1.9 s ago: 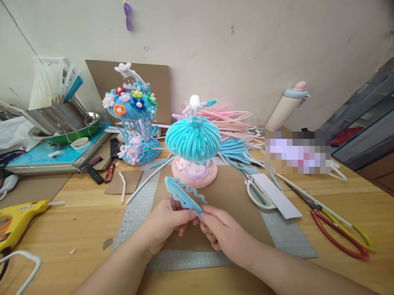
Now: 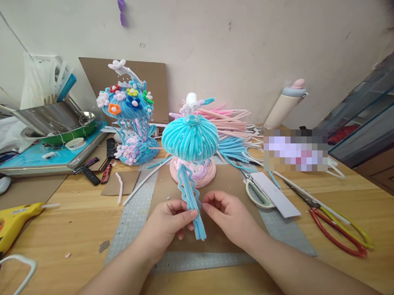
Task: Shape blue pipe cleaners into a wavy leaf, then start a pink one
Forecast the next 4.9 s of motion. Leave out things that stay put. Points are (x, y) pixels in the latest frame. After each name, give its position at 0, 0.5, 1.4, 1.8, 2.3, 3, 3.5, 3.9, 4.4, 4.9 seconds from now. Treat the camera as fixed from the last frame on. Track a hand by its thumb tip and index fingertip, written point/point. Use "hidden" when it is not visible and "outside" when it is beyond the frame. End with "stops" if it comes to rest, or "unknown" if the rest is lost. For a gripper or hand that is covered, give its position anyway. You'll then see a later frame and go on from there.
blue pipe cleaner leaf: (191, 201) (191, 200) (191, 198) (191, 199) (191, 201) (187, 197) (191, 198) (184, 204) (183, 207) (182, 207)
left hand: (199, 210)/(196, 217) (199, 210)/(196, 216) (198, 208)/(196, 214) (200, 209)/(198, 214) (202, 212)/(199, 216) (196, 204)/(195, 213) (198, 206)/(196, 213) (179, 193)/(182, 193) (182, 197)/(184, 200) (186, 204)/(185, 209)
right hand: (203, 203)/(204, 207) (202, 203)/(203, 204) (205, 203)/(207, 206) (197, 210)/(201, 214) (198, 209)/(204, 210) (193, 215)/(191, 230) (196, 209)/(187, 226) (193, 219)/(192, 235) (192, 222)/(189, 236) (192, 222)/(190, 237)

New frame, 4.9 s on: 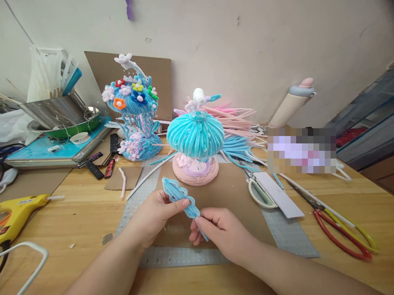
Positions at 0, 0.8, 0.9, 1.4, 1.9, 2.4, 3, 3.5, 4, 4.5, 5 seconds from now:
blue pipe cleaner leaf: (185, 203) (194, 196) (198, 190) (194, 194) (194, 196) (196, 195) (195, 191) (193, 198) (190, 196) (186, 203) (193, 199)
left hand: (189, 200)/(188, 205) (190, 192)/(185, 196) (194, 196)/(184, 205) (212, 221)/(206, 228) (210, 225)/(206, 230) (205, 211)/(205, 220) (208, 216)/(199, 208) (206, 210)/(204, 215) (188, 192)/(184, 192) (175, 186)/(174, 191) (177, 195)/(176, 201)
right hand: (194, 218)/(193, 233) (199, 206)/(192, 220) (203, 201)/(193, 213) (200, 206)/(190, 216) (201, 207)/(190, 214) (202, 206)/(193, 223) (202, 206)/(193, 215) (200, 208)/(200, 227) (201, 209)/(204, 226) (201, 214)/(200, 229) (207, 202)/(210, 212)

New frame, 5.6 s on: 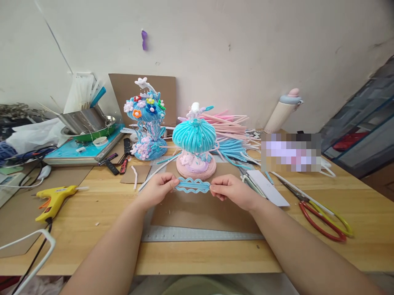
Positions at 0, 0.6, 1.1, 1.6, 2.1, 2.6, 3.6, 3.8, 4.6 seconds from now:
blue pipe cleaner leaf: (195, 186) (196, 186) (193, 193) (197, 190) (197, 186) (196, 186) (195, 193) (195, 198) (194, 198)
left hand: (180, 180)/(175, 191) (180, 178)/(175, 189) (197, 196)/(198, 195) (194, 192)/(198, 194) (194, 190)/(197, 192) (195, 191)/(197, 195) (195, 191)/(199, 191) (197, 196)/(198, 196) (197, 194)/(197, 195)
right hand: (210, 187)/(216, 196) (208, 188)/(213, 196) (200, 195)/(202, 203) (203, 192)/(204, 199) (202, 192)/(201, 199) (201, 192)/(201, 201) (199, 197)/(202, 205) (199, 201)/(201, 208) (202, 204)/(200, 206)

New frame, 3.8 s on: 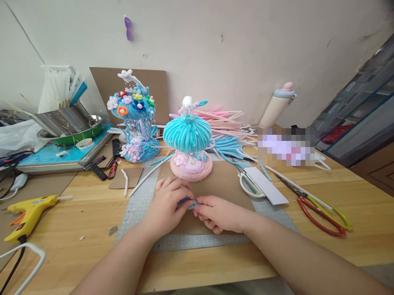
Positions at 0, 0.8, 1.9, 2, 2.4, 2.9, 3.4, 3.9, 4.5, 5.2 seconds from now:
blue pipe cleaner leaf: (190, 203) (190, 203) (183, 184) (183, 184) (184, 187) stops
left hand: (192, 201)/(194, 201) (193, 199)/(193, 200) (195, 195)/(194, 196) (195, 196)/(194, 198) (196, 193)/(194, 204) (179, 180)/(180, 181) (181, 183)/(179, 186) (185, 187)/(181, 187) (185, 186)/(183, 187) (154, 219)/(144, 209)
right hand: (195, 207)/(198, 214) (198, 210)/(196, 212) (193, 196)/(194, 205) (193, 197)/(193, 207) (193, 197)/(190, 210) (194, 199)/(199, 212) (193, 197)/(195, 208) stops

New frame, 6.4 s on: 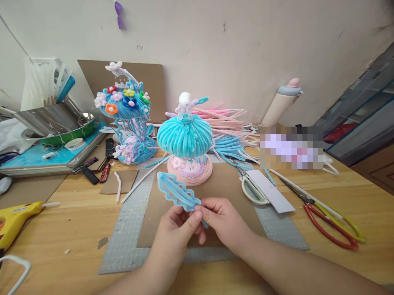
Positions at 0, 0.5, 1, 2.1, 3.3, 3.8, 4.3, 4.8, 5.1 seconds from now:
smartphone with lit screen: (291, 148) (291, 148) (291, 148) (291, 148) (282, 150) stops
left hand: (204, 204)/(201, 202) (199, 208)/(207, 200) (194, 206)/(198, 207) stops
right hand: (197, 205)/(196, 222) (196, 205)/(200, 226) (243, 187)/(256, 199) (282, 145)/(276, 135) (297, 145)/(294, 141) (299, 151)/(292, 142) (301, 151)/(293, 143) (294, 154)/(291, 142) (295, 154)/(291, 142)

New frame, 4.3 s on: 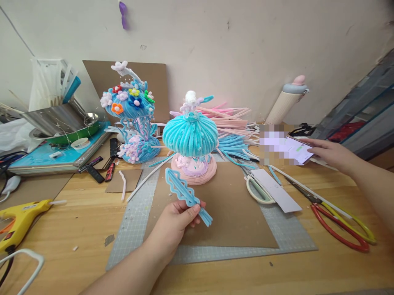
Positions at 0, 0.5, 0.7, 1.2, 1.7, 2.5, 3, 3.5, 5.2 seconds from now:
right hand: (307, 149)/(299, 141) (300, 152)/(297, 140) (300, 153)/(297, 140) (300, 152)/(297, 142) (297, 153)/(298, 143) (297, 154)/(298, 143) (305, 147)/(297, 141) (305, 148)/(298, 142) (294, 148)/(297, 142)

